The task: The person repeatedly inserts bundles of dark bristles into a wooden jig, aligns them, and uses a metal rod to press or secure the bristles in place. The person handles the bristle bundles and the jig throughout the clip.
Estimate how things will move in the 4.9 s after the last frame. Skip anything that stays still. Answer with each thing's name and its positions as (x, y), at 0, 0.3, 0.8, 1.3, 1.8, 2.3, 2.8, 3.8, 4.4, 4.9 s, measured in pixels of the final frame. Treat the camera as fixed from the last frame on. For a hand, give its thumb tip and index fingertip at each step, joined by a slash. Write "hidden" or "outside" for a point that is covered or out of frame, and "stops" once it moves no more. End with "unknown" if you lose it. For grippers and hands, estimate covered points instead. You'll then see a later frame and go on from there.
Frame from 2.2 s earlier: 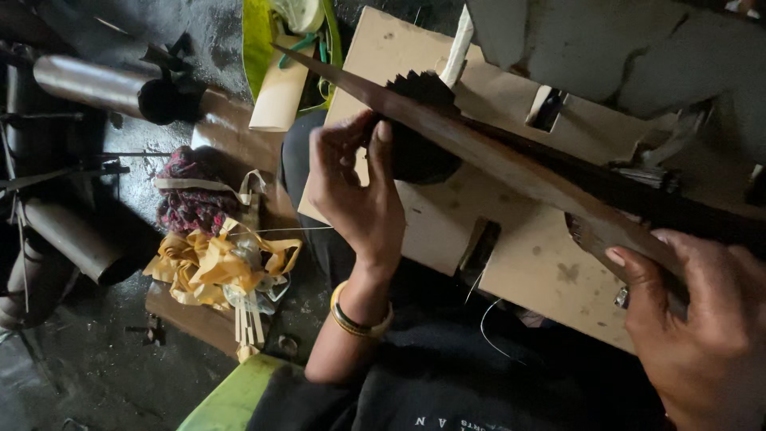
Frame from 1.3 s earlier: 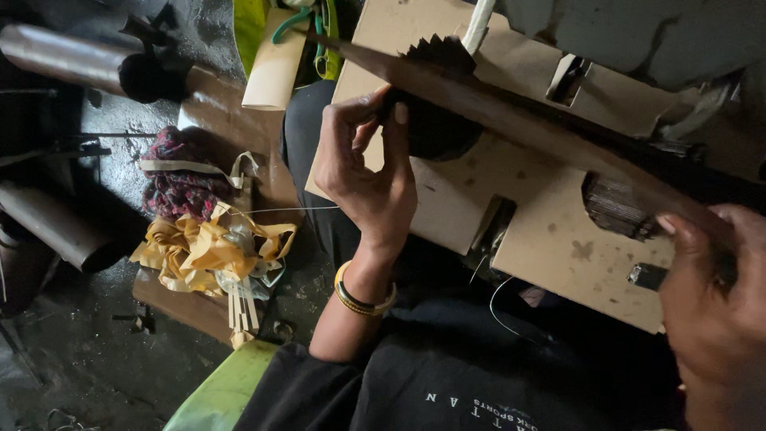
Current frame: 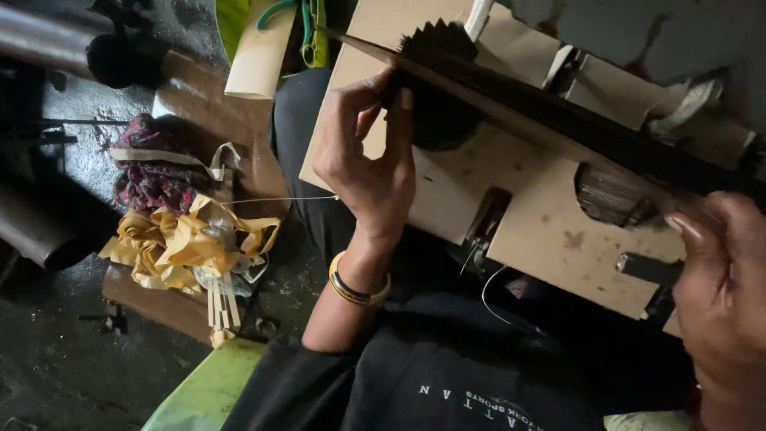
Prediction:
knife with dark wrapped handle: (650, 268) (650, 268) (650, 268) (650, 268) (650, 268) (650, 268) (649, 275) outside outside (701, 357)
long thin dark metal strip: (527, 126) (599, 137) (624, 138) (627, 133) (631, 153) (738, 187) outside hidden hidden hidden
left hand: (396, 87)/(379, 77) (451, 79)/(409, 52) (431, 87)/(429, 71) (466, 71)/(461, 54) (613, 135)/(660, 105) (711, 176)/outside (702, 170)/outside (765, 168)/outside (750, 171)/outside (739, 173)/outside
right hand: (686, 232)/(704, 213) (732, 229)/outside outside outside outside outside (701, 300)/(707, 279) outside outside (751, 351)/(711, 305)

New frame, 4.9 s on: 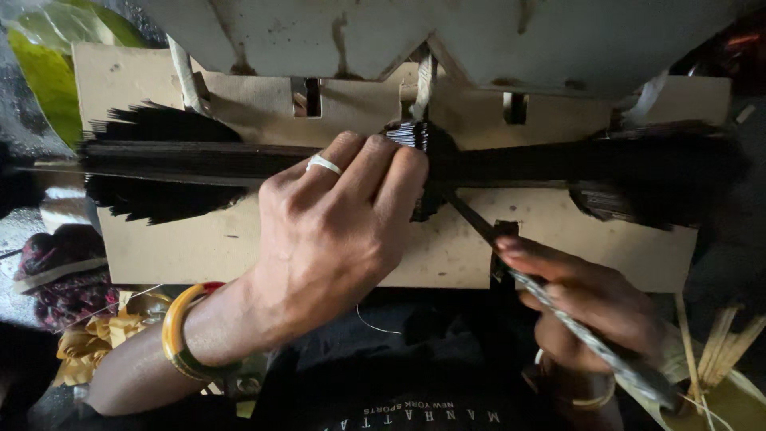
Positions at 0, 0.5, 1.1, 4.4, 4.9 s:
knife with dark wrapped handle: (545, 299) (611, 228) (563, 264) (486, 275) (486, 275)
long thin dark metal strip: hidden hidden hidden outside (420, 230)
right hand: (548, 294)/(510, 262) (596, 230)/(618, 216) (573, 268)/(597, 264) (460, 16)/outside (700, 223)/(747, 206)

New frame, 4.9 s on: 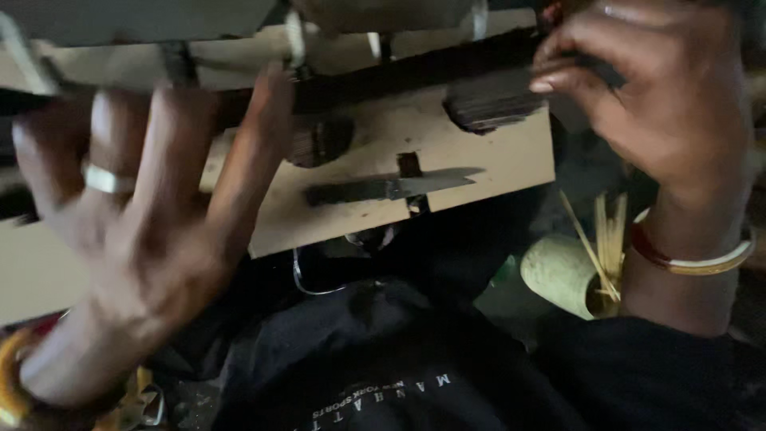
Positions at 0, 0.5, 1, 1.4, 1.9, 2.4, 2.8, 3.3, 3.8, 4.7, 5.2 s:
long thin dark metal strip: (317, 129) (357, 112) (362, 133) (368, 120) (362, 110) (364, 113) (371, 111) (362, 107) (270, 137) (312, 124) (306, 138)
left hand: (254, 131)/(270, 67) (262, 119)/(311, 87) (304, 130)/(337, 88) (321, 103)/(366, 60) (306, 113)/(346, 63) (304, 98)/(354, 57) (307, 126)/(344, 74) (315, 109)/(337, 62) (392, 92)/(391, 53) (438, 82)/(463, 22) (426, 87)/(450, 17)
right hand: (527, 75)/(549, 51) (570, 31)/(564, 31) (589, 47)/(561, 44) (580, 53)/(570, 57) (581, 46)/(571, 49) (585, 50)/(577, 54) (585, 43)/(579, 48) (602, 45)/(574, 43) (595, 40)/(570, 31) (608, 56)/(652, 5) (546, 71)/(539, 79)

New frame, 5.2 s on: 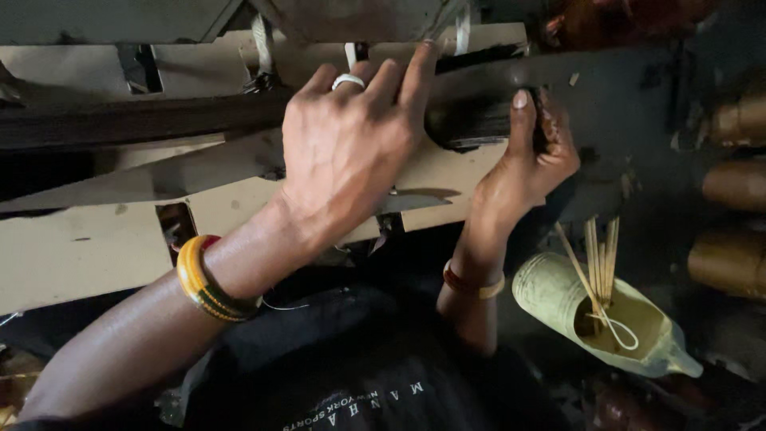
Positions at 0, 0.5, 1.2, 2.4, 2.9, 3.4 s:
long thin dark metal strip: (263, 156) (409, 101) (439, 117) (259, 124) (240, 108) (285, 113)
left hand: (395, 107)/(417, 36) (403, 85)/(413, 30) (395, 106)/(437, 62) (210, 129)/(208, 120) (186, 105)/(188, 121) (202, 118)/(183, 101)
right hand: (527, 94)/(520, 102) (521, 103)/(525, 106) (520, 106)/(519, 118) unknown

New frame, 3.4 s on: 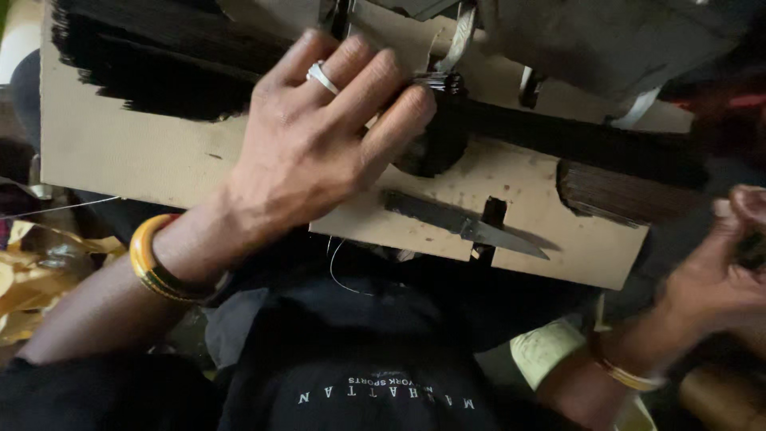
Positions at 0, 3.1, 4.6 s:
long thin dark metal strip: hidden outside (302, 86)
left hand: (397, 110)/(399, 93) outside outside
right hand: (718, 202)/(754, 206) (536, 64)/outside (450, 161)/(468, 146)

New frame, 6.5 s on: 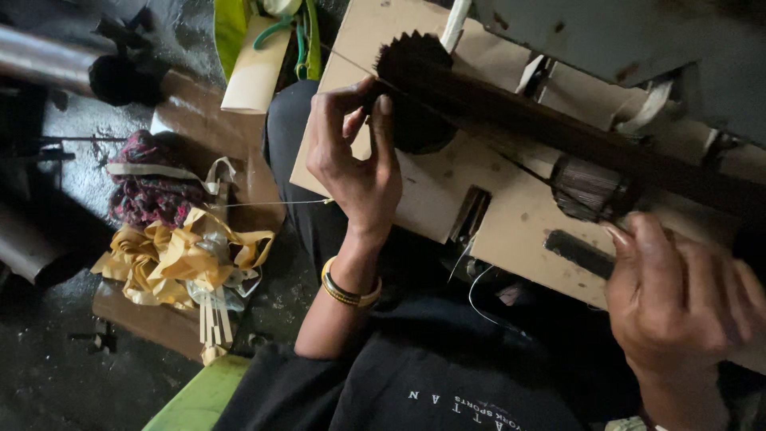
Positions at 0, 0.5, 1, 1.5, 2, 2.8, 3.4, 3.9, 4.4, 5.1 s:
long thin dark metal strip: (503, 156) (540, 145) (554, 143) (556, 143) (575, 152) (571, 156) hidden hidden hidden hidden
long thin dark metal strip: hidden hidden hidden hidden hidden hidden (721, 49) (673, 27) outside (741, 239)
left hand: (378, 95)/(367, 83) (394, 75)/(359, 29) (385, 110)/(381, 92) (423, 92)/(410, 93) unknown
right hand: (620, 233)/(646, 221) (672, 203)/(716, 180) (691, 201)/(732, 203) (702, 202)/(729, 199) (681, 210)/(723, 139) (697, 215)/(700, 178) (694, 215)/(755, 133) (673, 70)/outside unknown

